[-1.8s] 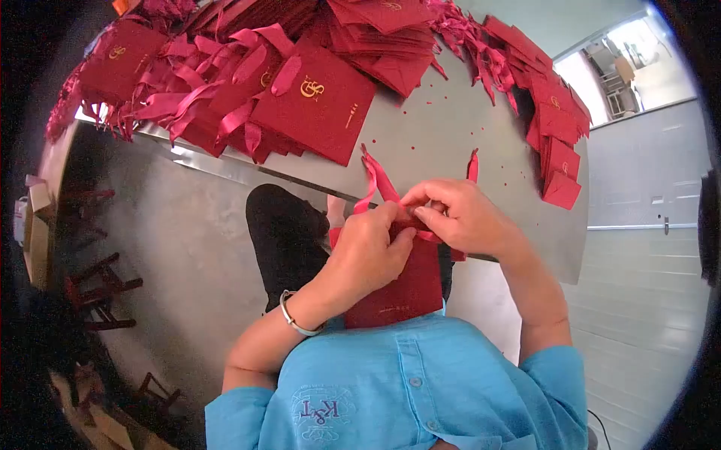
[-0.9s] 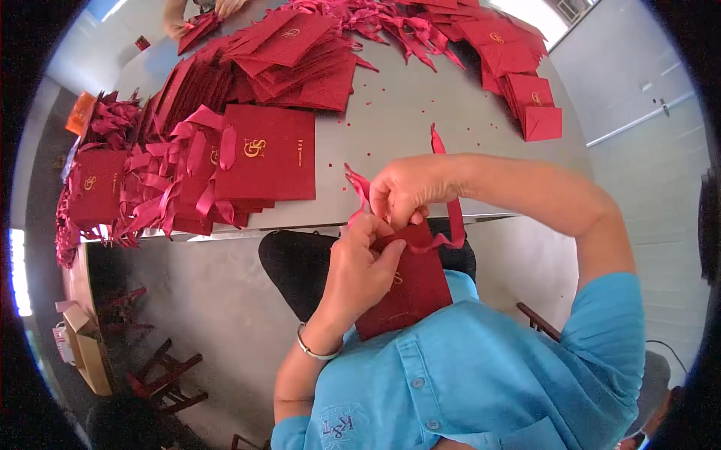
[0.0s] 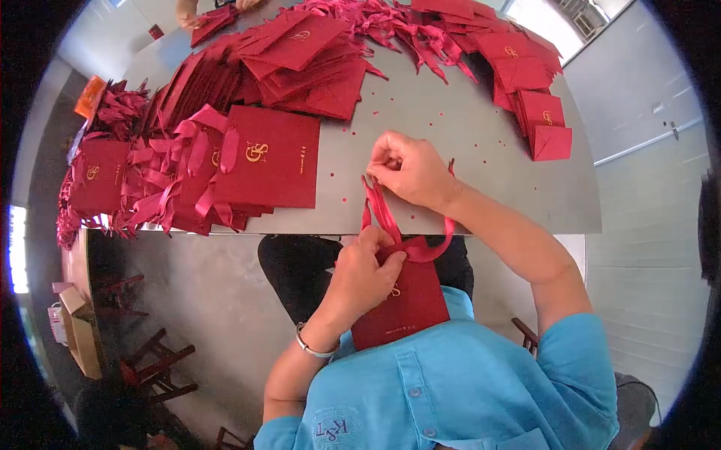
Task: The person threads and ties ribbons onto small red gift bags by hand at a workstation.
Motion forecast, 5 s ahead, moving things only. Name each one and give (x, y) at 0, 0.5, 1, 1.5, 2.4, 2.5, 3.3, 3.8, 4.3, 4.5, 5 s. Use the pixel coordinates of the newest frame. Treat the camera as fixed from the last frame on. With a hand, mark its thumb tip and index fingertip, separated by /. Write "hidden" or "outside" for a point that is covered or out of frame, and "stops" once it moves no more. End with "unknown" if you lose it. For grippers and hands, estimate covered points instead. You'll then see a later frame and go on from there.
red gift bag with gold logo: (401, 294) (399, 295) (401, 295) (403, 295) (400, 298) (401, 297) (398, 299) (394, 299) (385, 300) (384, 300) (377, 301)
pink satin ribbon: (437, 251) (436, 252) (437, 253) (444, 250) (458, 217) (447, 223) (423, 227) (405, 260) (382, 250) (383, 252) (377, 247)
left hand: (398, 255)/(386, 245) (394, 252)/(383, 244) (400, 253)/(390, 242) (397, 251)/(389, 244) (396, 251)/(388, 248) (396, 251)/(389, 247) (397, 249)/(389, 246) (387, 248)/(390, 236) (361, 254)/(374, 236) (354, 258)/(366, 244) (343, 268)/(352, 252)
right hand: (373, 167)/(380, 159) (396, 167)/(395, 157) (375, 190)/(387, 186) (467, 220)/(475, 234) (446, 235)/(440, 223) (450, 227)/(439, 216) (476, 163)/(437, 138) (412, 237)/(396, 222) (396, 252)/(391, 245) (396, 252)/(392, 247) (388, 247)/(384, 241)

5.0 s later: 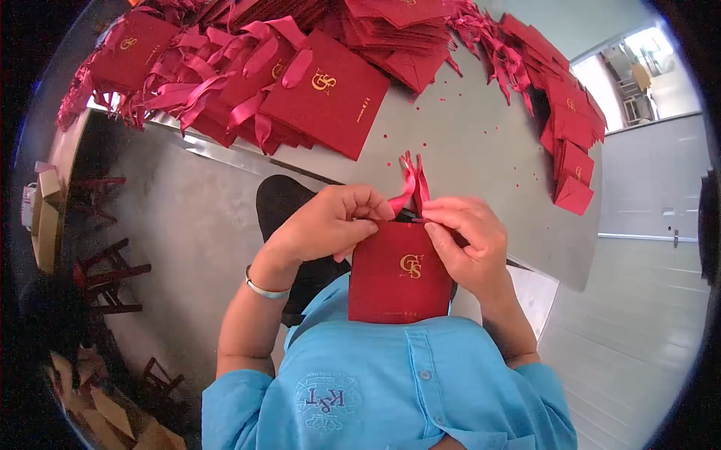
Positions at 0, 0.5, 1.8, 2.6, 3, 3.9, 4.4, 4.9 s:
pink satin ribbon: (422, 219) (407, 212) (390, 215) (400, 216) stops
left hand: (374, 229)/(388, 217) (372, 230)/(383, 218) (365, 239)/(373, 213) (377, 239)/(383, 213) stops
right hand: (432, 224)/(433, 216) (418, 215)/(415, 210) (402, 217)/(403, 210) (412, 216)/(414, 212) stops

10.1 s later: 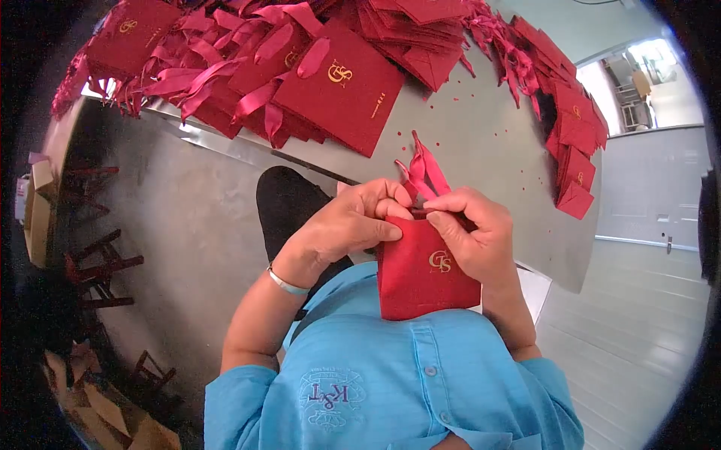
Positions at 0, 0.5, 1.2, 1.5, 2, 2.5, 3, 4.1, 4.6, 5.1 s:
red gift bag with gold logo: (426, 269) (423, 270) (421, 267) (420, 268) (419, 269) (420, 269) (419, 271) (408, 274) (404, 276) (405, 288)
pink satin ribbon: (422, 210) (415, 209) (434, 211) (427, 212) (422, 212) (416, 210) (414, 210) (406, 227) (402, 233) (403, 223)
left hand: (399, 234)/(406, 205) (392, 239)/(406, 209) (379, 230)/(389, 196) (385, 236)/(398, 200) (391, 243)/(407, 207) (391, 239)/(405, 207) (396, 243)/(406, 211) (396, 243)/(398, 226) (395, 240)/(398, 226) (395, 230)/(403, 216)
right hand: (431, 213)/(434, 207) (426, 211)/(427, 203) (441, 213)/(445, 207) (439, 214)/(441, 205) (431, 214)/(434, 206) (426, 212)/(427, 204) (424, 212)/(425, 205) (424, 227)/(423, 224) (419, 237)/(418, 235) (413, 246)/(419, 246)

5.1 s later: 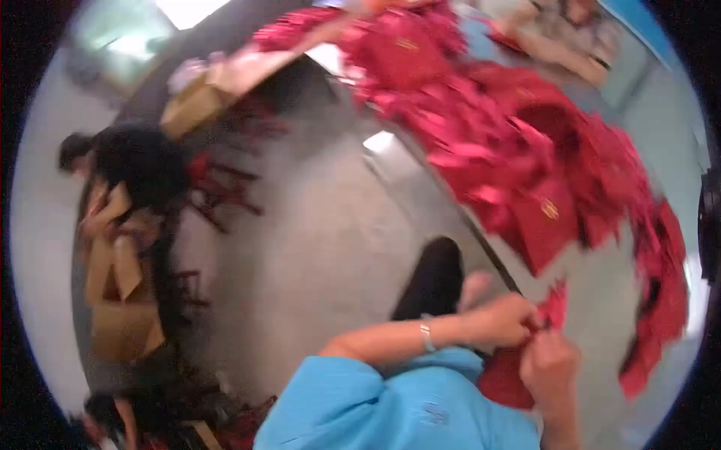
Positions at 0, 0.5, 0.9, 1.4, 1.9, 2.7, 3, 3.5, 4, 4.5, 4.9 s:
red gift bag with gold logo: (507, 377) (506, 373) (508, 372) (513, 374) (518, 377) (513, 384) (537, 378) (544, 383) (533, 372) (518, 370) (518, 373)
pink satin ribbon: (538, 331) (544, 324) (546, 321) (545, 330) (556, 353) (568, 383) (563, 389) (552, 371) (547, 350) (538, 346) (547, 348)
left hand: (526, 334)/(534, 328) (524, 329)/(527, 327) (526, 333)/(531, 326) (529, 335)/(535, 327) (536, 349)/(544, 342) (537, 365)/(555, 351) (536, 354)/(544, 348) (538, 362)/(545, 356) (534, 342)/(544, 333) (528, 341)/(526, 339) (528, 346)/(530, 341)
right hand: (531, 351)/(536, 351) (533, 346)/(535, 323) (534, 339)/(540, 332) (538, 348)/(543, 339) (555, 340)/(548, 327) (547, 352)/(543, 331) (555, 350)/(552, 330) (585, 293)/(589, 284) (553, 383)/(559, 381) (535, 385)/(538, 385) (566, 335)/(574, 335)

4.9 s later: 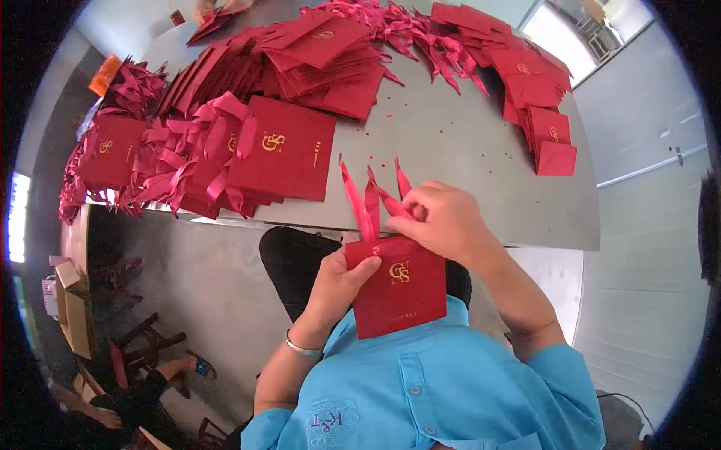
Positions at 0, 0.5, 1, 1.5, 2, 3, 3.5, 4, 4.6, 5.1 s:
red gift bag with gold logo: (397, 286) (397, 286) (395, 286) (392, 295) (382, 294) (400, 281) (401, 283) (399, 282) (402, 280) (283, 136)
pink satin ribbon: (393, 245) (373, 246) (393, 246) (373, 244) (357, 220) (401, 243) (400, 246) (397, 243) (398, 238) (245, 104)
left hand: (377, 260)/(379, 250) (376, 254)/(379, 250) (372, 257)/(377, 253) (368, 260)/(378, 249) (363, 247)/(366, 236) (383, 256)/(384, 247) (383, 265)/(383, 251) (379, 261)/(379, 245) (376, 245)/(383, 245) (216, 142)/(212, 117)
right hand: (402, 216)/(411, 207) (367, 212)/(383, 210) (390, 197)/(400, 194) (385, 259)/(379, 249) (371, 248)/(372, 242) (421, 218)/(428, 218) (422, 205)/(434, 211) (428, 238)/(432, 231) (432, 234)/(436, 221) (481, 184)/(480, 174)

